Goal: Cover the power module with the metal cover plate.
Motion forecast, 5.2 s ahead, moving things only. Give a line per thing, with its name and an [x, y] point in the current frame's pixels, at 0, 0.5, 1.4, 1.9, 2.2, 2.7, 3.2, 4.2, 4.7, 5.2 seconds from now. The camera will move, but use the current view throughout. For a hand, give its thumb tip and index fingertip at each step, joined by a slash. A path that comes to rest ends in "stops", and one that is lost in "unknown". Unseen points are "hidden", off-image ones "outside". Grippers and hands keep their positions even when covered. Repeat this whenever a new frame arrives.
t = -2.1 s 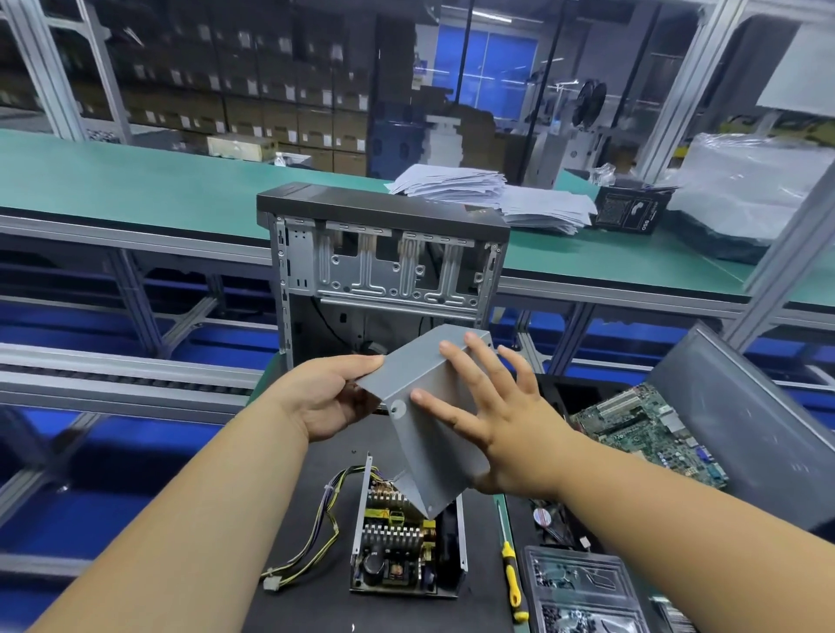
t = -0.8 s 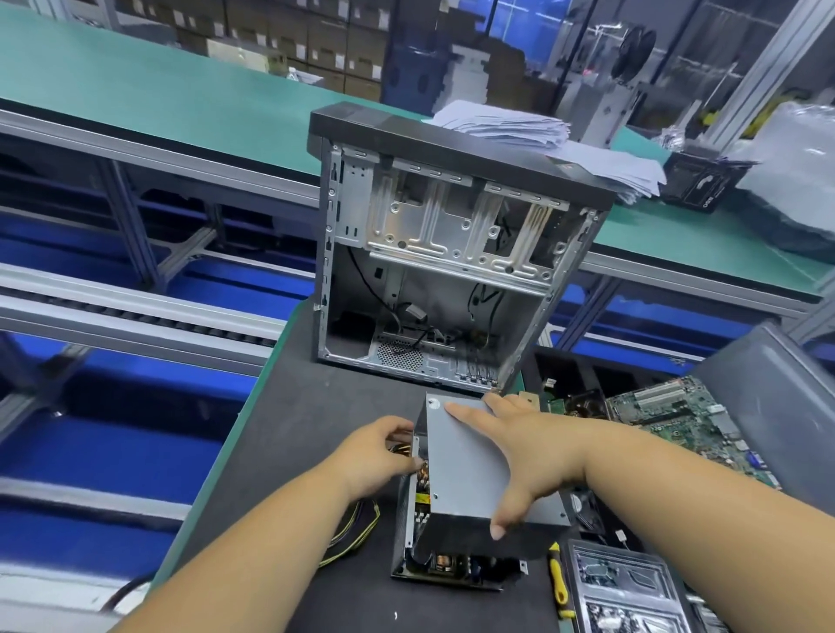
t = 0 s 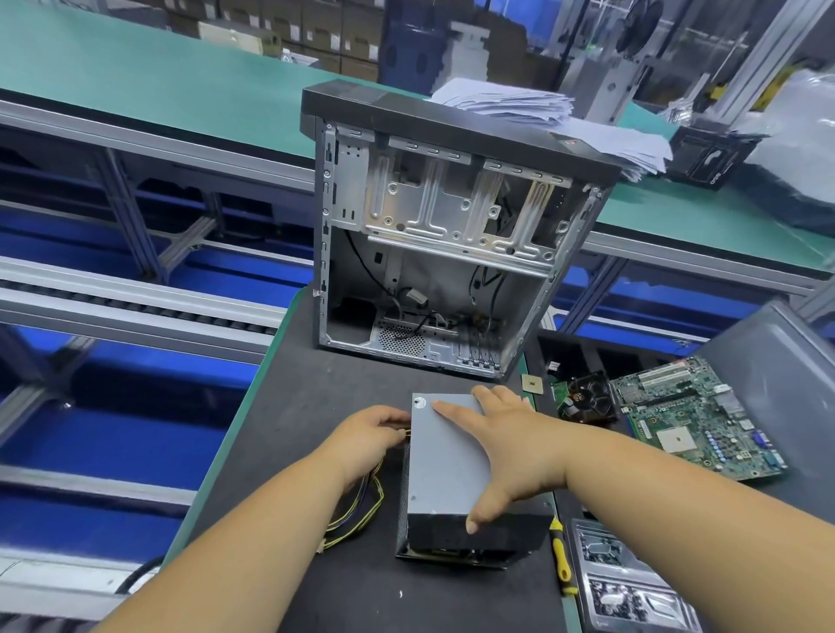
grey metal cover plate: [470, 467] [473, 458] [473, 427] [461, 422] [459, 432] [458, 446] [455, 452] [459, 460] [459, 463] [464, 472]
left hand: [403, 434]/[416, 420] [429, 405]/[427, 443] [441, 432]/[469, 438] [414, 432]/[444, 416] [462, 524]/[448, 460] [415, 518]/[432, 469] [406, 532]/[424, 528] [409, 536]/[410, 539] [407, 539]/[416, 560] [413, 536]/[414, 536]
right hand: [471, 526]/[437, 396] [478, 516]/[454, 388] [488, 471]/[474, 360] [524, 408]/[522, 409] [529, 407]/[512, 408] [521, 416]/[500, 415] [512, 417]/[498, 419] [513, 426]/[507, 426] [529, 422]/[502, 413] [479, 576]/[435, 410]

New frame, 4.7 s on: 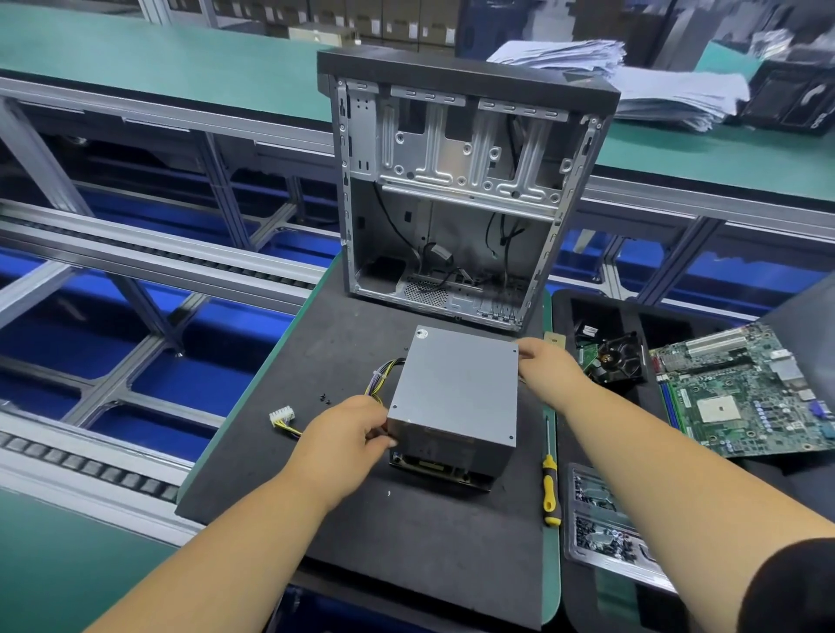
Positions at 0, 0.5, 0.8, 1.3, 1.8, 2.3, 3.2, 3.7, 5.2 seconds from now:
grey metal cover plate: [457, 395] [454, 398] [462, 402] [462, 406] [467, 404] [467, 405] [473, 412] [471, 412] [445, 387]
left hand: [389, 438]/[384, 446] [394, 437]/[392, 435] [397, 435]/[391, 427] [376, 386]/[379, 394] [371, 349]/[381, 343] [414, 355]/[418, 353] [401, 359]/[425, 354] [403, 359]/[430, 349] [416, 354]/[418, 358]
right hand: [527, 362]/[502, 354] [441, 470]/[423, 334] [440, 455]/[423, 328] [439, 460]/[418, 332] [510, 331]/[506, 331] [503, 377]/[496, 368] [509, 389]/[501, 366] [504, 388]/[503, 376] [443, 457]/[414, 328]

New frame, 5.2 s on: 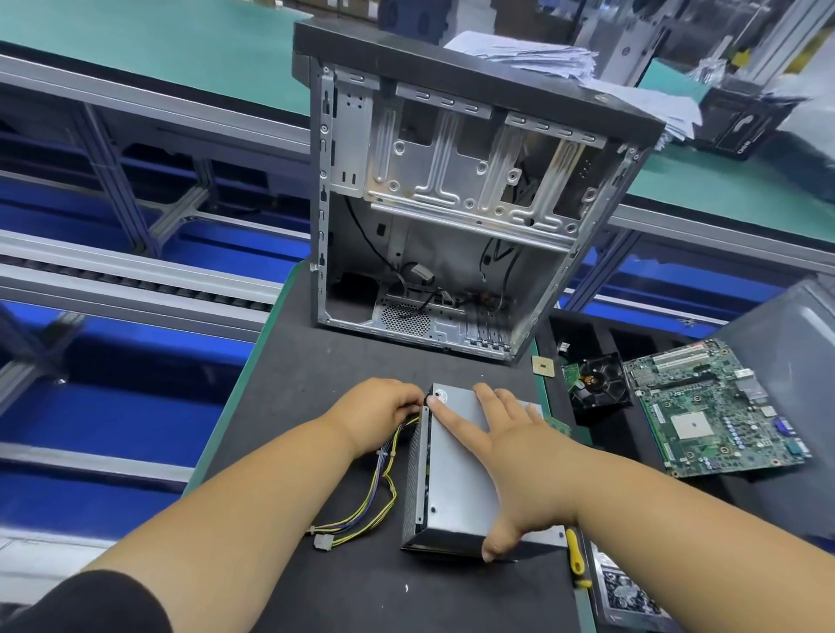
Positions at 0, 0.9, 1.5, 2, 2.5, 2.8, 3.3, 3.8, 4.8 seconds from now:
grey metal cover plate: [485, 470] [528, 436] [493, 463] [489, 459] [485, 462] [484, 465] [478, 472] stops
left hand: [415, 403]/[416, 406] [411, 381]/[425, 373] [411, 399]/[431, 404] [411, 406]/[431, 402] [411, 405]/[431, 404] [410, 405]/[428, 406] [402, 405]/[425, 406] [407, 407]/[420, 410] [432, 438]/[430, 453]
right hand: [487, 553]/[435, 392] [533, 536]/[475, 345] [497, 540]/[430, 378] [493, 542]/[430, 378] [488, 542]/[427, 375] [483, 549]/[429, 385] [478, 559]/[426, 400] [475, 559]/[425, 410] [514, 420]/[521, 452]

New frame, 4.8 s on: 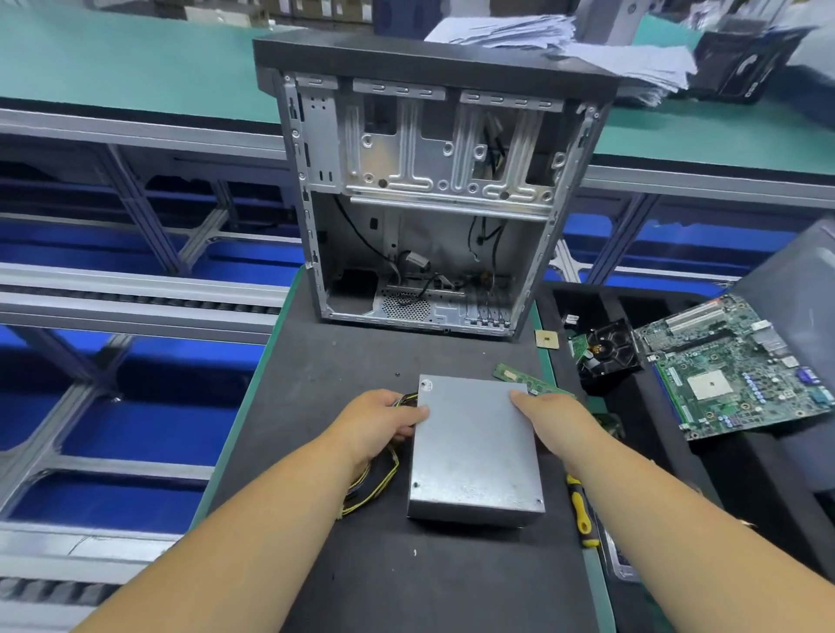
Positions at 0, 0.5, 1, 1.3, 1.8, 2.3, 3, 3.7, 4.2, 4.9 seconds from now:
grey metal cover plate: [475, 445] [483, 411] [473, 411] [473, 425] [471, 420] [468, 420] [470, 420] [478, 424] [469, 422] [495, 407]
power module with cables: [472, 463] [483, 422] [473, 419] [473, 431] [470, 425] [466, 424] [469, 426] [475, 431] [467, 429] [484, 396]
left hand: [427, 412]/[426, 426] [426, 386]/[435, 366] [418, 410]/[420, 384] [428, 383]/[406, 395] [420, 374]/[426, 356] [417, 380]/[426, 362] [403, 400]/[405, 408] [469, 440]/[464, 350] [467, 438]/[461, 352] [319, 368]/[333, 358]
right hand: [510, 390]/[523, 421] [534, 350]/[536, 371] [520, 410]/[522, 386] [520, 452]/[530, 407] [512, 378]/[509, 364] [513, 380]/[508, 363] [509, 371]/[508, 368] [503, 455]/[502, 353] [484, 449]/[480, 350] [495, 405]/[506, 337]

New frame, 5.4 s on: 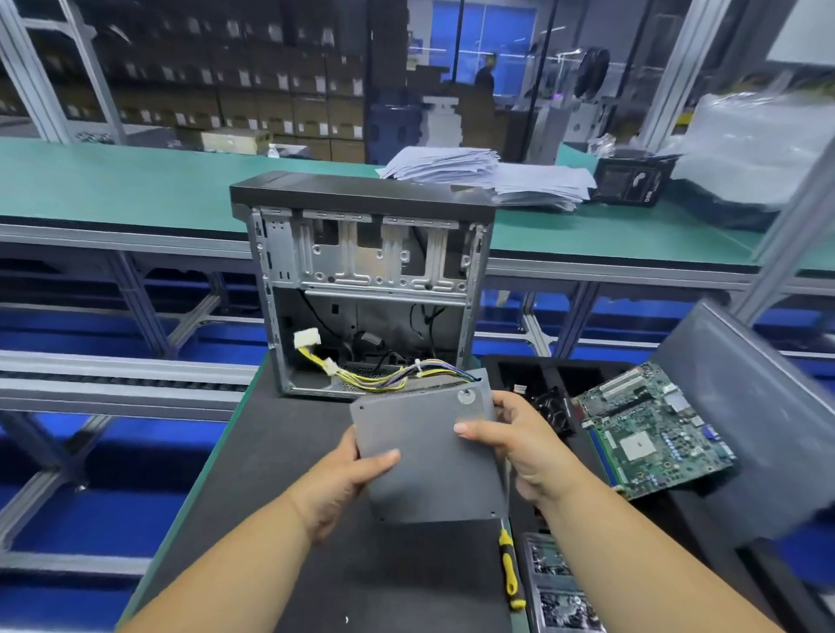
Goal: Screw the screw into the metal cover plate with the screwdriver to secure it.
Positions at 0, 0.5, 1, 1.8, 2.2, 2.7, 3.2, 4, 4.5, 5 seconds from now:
grey metal cover plate: [431, 453] [442, 479] [414, 482] [412, 480] [412, 480] [413, 480] [417, 485] [418, 483] [417, 494] [405, 504]
power module with cables: [431, 449] [442, 473] [413, 482] [412, 483] [412, 483] [413, 482] [415, 488] [415, 486] [417, 494] [404, 518]
left hand: [399, 472]/[393, 428] [438, 464]/[416, 420] [441, 501]/[433, 420] [387, 454]/[371, 419] [369, 442]/[373, 428] [395, 443]/[389, 410] [444, 497]/[426, 413] [445, 501]/[426, 416] [412, 458]/[402, 455] [382, 466]/[382, 482]
right hand: [452, 439]/[463, 406] [487, 444]/[490, 387] [477, 437]/[490, 461] [425, 435]/[432, 413] [439, 440]/[436, 428] [463, 427]/[459, 421] [538, 491]/[529, 490] [502, 488]/[503, 465] [469, 443]/[474, 391] [385, 511]/[399, 412]

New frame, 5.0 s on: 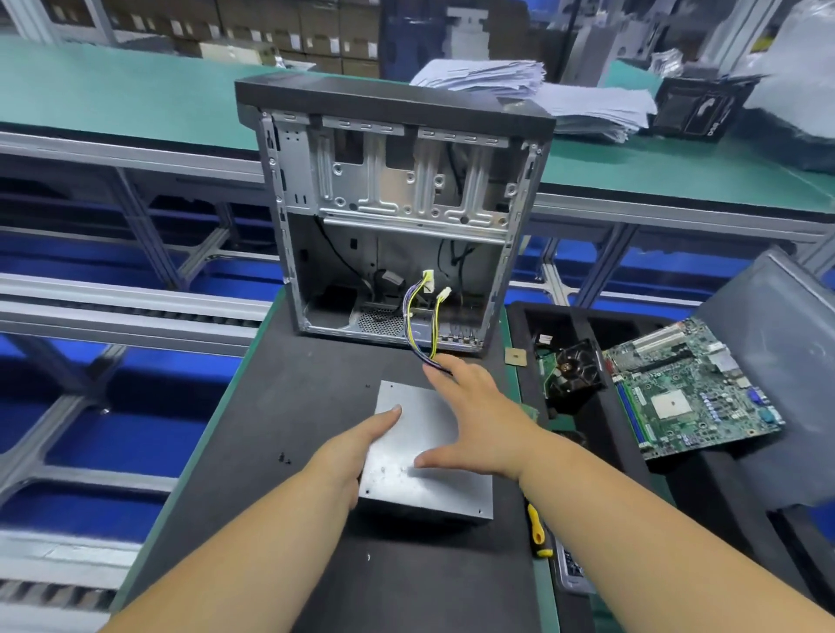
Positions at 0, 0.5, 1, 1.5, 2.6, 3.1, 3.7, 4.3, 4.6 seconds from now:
yellow and black screwdriver: [536, 525] [536, 525] [536, 525] [541, 515] [545, 420] [375, 328] [368, 336] [359, 323] [346, 291]
small black screw: hidden hidden hidden hidden hidden hidden [356, 368] [340, 358] [329, 335]
left hand: [410, 413]/[406, 427] [402, 414]/[395, 437] [377, 402]/[352, 393] [435, 395]/[448, 389] [422, 378]/[435, 388] [265, 355]/[278, 355] [267, 354]/[280, 352] [291, 359]/[301, 361] [328, 336]/[334, 344]
right hand: [412, 458]/[428, 357] [408, 451]/[417, 357] [481, 394]/[474, 374] [512, 488]/[530, 464] [512, 424]/[502, 408] [405, 317]/[400, 324] [388, 341]/[386, 342] [389, 326]/[383, 324] [393, 290]/[389, 296]

